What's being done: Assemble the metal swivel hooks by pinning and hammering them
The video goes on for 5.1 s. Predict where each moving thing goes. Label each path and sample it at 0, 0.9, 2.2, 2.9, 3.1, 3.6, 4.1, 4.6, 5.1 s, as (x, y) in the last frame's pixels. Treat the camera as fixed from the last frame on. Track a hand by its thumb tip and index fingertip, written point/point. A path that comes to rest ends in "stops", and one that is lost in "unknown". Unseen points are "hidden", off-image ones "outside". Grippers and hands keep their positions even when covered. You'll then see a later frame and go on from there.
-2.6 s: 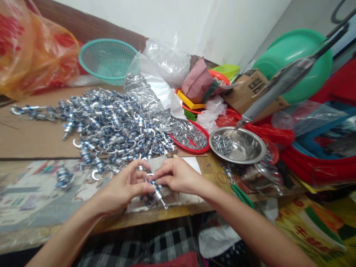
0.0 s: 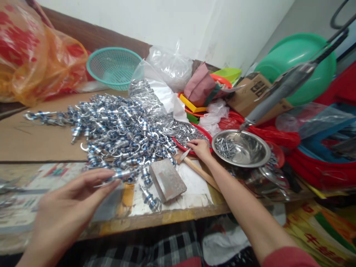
wooden-handled hammer: (199, 171) (199, 171) (199, 171) (199, 171) (199, 171) (199, 171) (204, 172) (207, 196) (198, 174)
silver and blue swivel hook: hidden (159, 180) (159, 193) (160, 195) (159, 194) (158, 196) (159, 195) (159, 197) (164, 190)
right hand: (188, 143)/(186, 143) (166, 178)/(167, 175) (179, 169)/(174, 166) (196, 144)/(193, 144) (184, 154)/(182, 157) (157, 179)/(152, 178) (199, 175)/(197, 166) (204, 201)/(185, 183) (189, 163)/(186, 159)

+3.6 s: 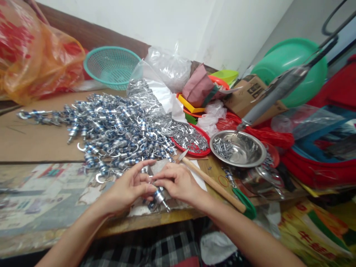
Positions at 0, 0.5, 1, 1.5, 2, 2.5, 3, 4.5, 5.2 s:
wooden-handled hammer: (210, 182) (203, 172) (206, 196) (197, 174) (206, 181) stops
silver and blue swivel hook: (158, 195) (159, 195) (159, 196) (164, 190) (165, 187) (162, 183) (163, 187) (160, 197) (159, 197)
left hand: (160, 186)/(157, 163) (160, 186)/(156, 164) (160, 186)/(156, 163) (160, 183)/(160, 188) (160, 187)/(163, 185) (163, 186)/(166, 173) (162, 190)/(168, 186) (159, 184)/(151, 162) (159, 187)/(154, 163)
right hand: (156, 179)/(151, 178) (198, 175)/(196, 167) (203, 200)/(185, 182) (188, 164)/(184, 160) (190, 140)/(192, 138) (166, 185)/(161, 184) (169, 190)/(168, 185) (185, 143)/(186, 139) (166, 185)/(163, 189)

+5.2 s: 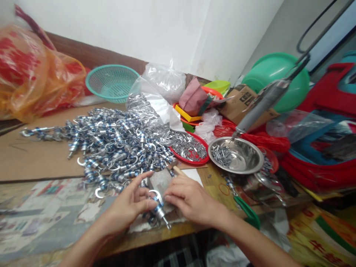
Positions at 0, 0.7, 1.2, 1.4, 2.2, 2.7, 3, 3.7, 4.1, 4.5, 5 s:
wooden-handled hammer: (181, 174) (197, 187) (211, 201) (208, 212) (195, 182) stops
silver and blue swivel hook: (159, 211) (159, 211) (159, 211) (159, 212) (165, 200) (164, 204) (166, 202) (165, 207) (164, 211) (166, 214) (163, 210)
left hand: (158, 200)/(153, 174) (159, 201)/(152, 175) (159, 201)/(152, 175) (159, 201)/(152, 175) (162, 197)/(163, 200) (160, 201)/(162, 201) (160, 201)/(161, 189) (165, 210)/(168, 206) (166, 213)/(172, 210) (162, 209)/(166, 209) (162, 204)/(162, 204)
right hand: (165, 198)/(162, 202) (186, 183)/(184, 176) (207, 204)/(197, 190) (210, 213)/(192, 202) (188, 152)/(186, 151) (189, 151)/(187, 150) (174, 174)/(170, 170) (172, 206)/(164, 204) (170, 211)/(164, 210) (174, 224)/(168, 212) (170, 216)/(165, 213)

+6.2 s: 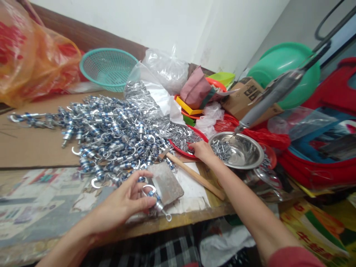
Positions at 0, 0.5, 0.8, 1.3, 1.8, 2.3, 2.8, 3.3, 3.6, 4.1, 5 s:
wooden-handled hammer: (193, 174) (193, 174) (193, 174) (193, 174) (199, 182) (214, 195) (197, 181) (201, 179) stops
silver and blue swivel hook: (158, 203) (157, 201) (157, 202) (157, 202) (157, 202) (158, 201) outside hidden hidden hidden hidden
silver and blue swivel hook: (150, 208) (150, 208) (150, 208) (150, 208) (150, 208) (150, 208) (150, 208) (155, 200) (158, 195) (163, 187) (158, 189)
right hand: (192, 149)/(189, 147) (178, 159)/(173, 159) (163, 195)/(152, 194) (178, 189)/(164, 180) (197, 186)/(193, 174) (214, 208)/(203, 193) (196, 182)/(194, 173) (188, 157)/(184, 154) (185, 146)/(187, 143) (183, 145)/(183, 142) (161, 186)/(160, 191)

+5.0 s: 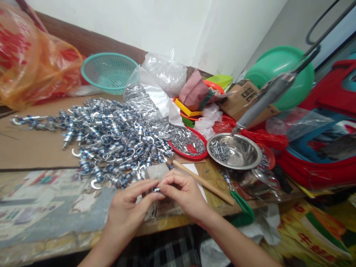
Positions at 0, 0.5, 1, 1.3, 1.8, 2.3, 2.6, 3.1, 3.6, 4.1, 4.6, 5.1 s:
wooden-handled hammer: (200, 180) (200, 180) (200, 180) (200, 180) (200, 180) (200, 180) (200, 180) (200, 180) (197, 178) (210, 193) (200, 186) (193, 178)
silver and blue swivel hook: (157, 190) (160, 190) (158, 198) (155, 196) (155, 204) (155, 202) (155, 202) (154, 202) (154, 202) (156, 202) (155, 202) (161, 197)
left hand: (159, 192)/(159, 184) (155, 187)/(157, 190) (158, 193)/(157, 188) (156, 199)/(146, 172) (155, 198)/(153, 169) (154, 199)/(153, 169) (155, 200)/(154, 169) (154, 200)/(154, 169) (153, 198)/(153, 168) (155, 198)/(154, 168) (156, 199)/(156, 173) (157, 191)/(160, 196)
right hand: (159, 186)/(158, 191) (170, 207)/(154, 205) (159, 200)/(161, 200) (164, 186)/(164, 189) (182, 148)/(183, 145) (183, 152)/(180, 151) (166, 186)/(162, 190) (154, 190)/(147, 193) (190, 178)/(190, 175) (202, 201)/(191, 182) (190, 184)/(183, 170) (185, 146)/(183, 144)

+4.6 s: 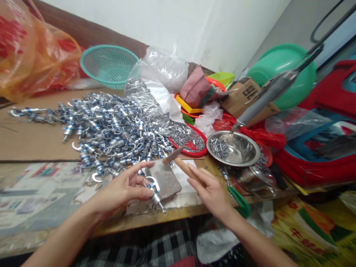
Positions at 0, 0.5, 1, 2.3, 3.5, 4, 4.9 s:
wooden-handled hammer: (199, 180) (192, 173) (192, 173) (192, 173) (192, 173) (192, 173) hidden
silver and blue swivel hook: (156, 195) (162, 190) (162, 190) (165, 192) (156, 193) stops
left hand: (157, 191)/(156, 168) (158, 185)/(160, 189) (157, 189)/(162, 183) (161, 186)/(161, 192) (156, 182)/(148, 167) (154, 182)/(144, 167) (154, 182)/(145, 167)
right hand: (189, 179)/(183, 165) (185, 143)/(183, 140) (187, 142)/(186, 141) (177, 202)/(163, 197) (157, 167)/(154, 167) (161, 183)/(154, 181) (156, 185)/(153, 179)

